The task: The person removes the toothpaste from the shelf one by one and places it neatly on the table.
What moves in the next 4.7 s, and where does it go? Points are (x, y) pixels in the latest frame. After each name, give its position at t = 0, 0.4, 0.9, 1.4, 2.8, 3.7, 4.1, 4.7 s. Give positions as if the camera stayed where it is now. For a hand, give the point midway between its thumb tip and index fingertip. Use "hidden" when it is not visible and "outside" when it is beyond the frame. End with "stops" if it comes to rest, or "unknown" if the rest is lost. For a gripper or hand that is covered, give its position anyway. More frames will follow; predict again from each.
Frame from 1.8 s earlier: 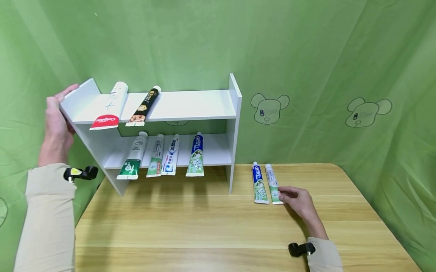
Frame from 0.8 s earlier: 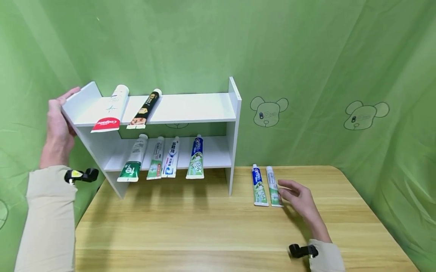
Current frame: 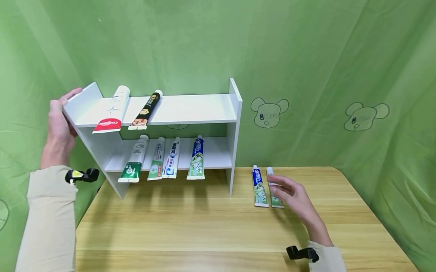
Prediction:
right hand: (280, 181) (275, 180) (263, 179) (248, 179) (208, 162) (185, 140) (172, 132) (159, 121)

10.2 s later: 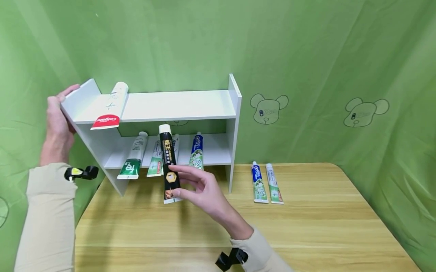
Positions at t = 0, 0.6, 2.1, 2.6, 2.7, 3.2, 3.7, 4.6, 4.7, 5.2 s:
black toothpaste tube: (169, 164) (183, 172) (225, 180) (239, 179) (241, 181) (255, 179) (270, 175) (288, 176) (288, 177) (291, 180)
right hand: (183, 179) (197, 185) (240, 192) (253, 192) (255, 192) (270, 190) (284, 185) (299, 184) (299, 183) (302, 186)

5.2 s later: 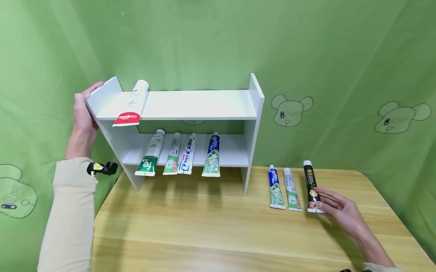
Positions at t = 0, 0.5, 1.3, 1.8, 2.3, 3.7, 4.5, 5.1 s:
black toothpaste tube: (311, 187) (311, 189) (310, 190) (312, 191) (313, 192) (323, 191) stops
right hand: (324, 195) (321, 196) (321, 197) (325, 199) (326, 199) (311, 190) (291, 188) (266, 187)

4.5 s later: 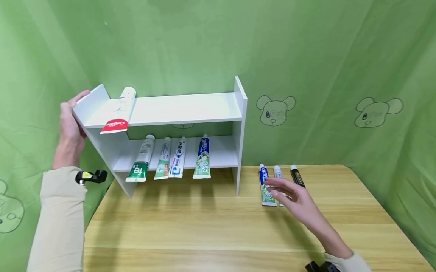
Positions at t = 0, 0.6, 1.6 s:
right hand: (279, 184) (254, 184) (221, 177)

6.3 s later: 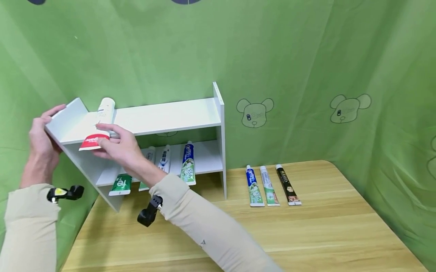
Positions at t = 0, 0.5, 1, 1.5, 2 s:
white and red Colgate toothpaste tube: hidden (103, 124) (96, 140) (95, 145) (92, 153)

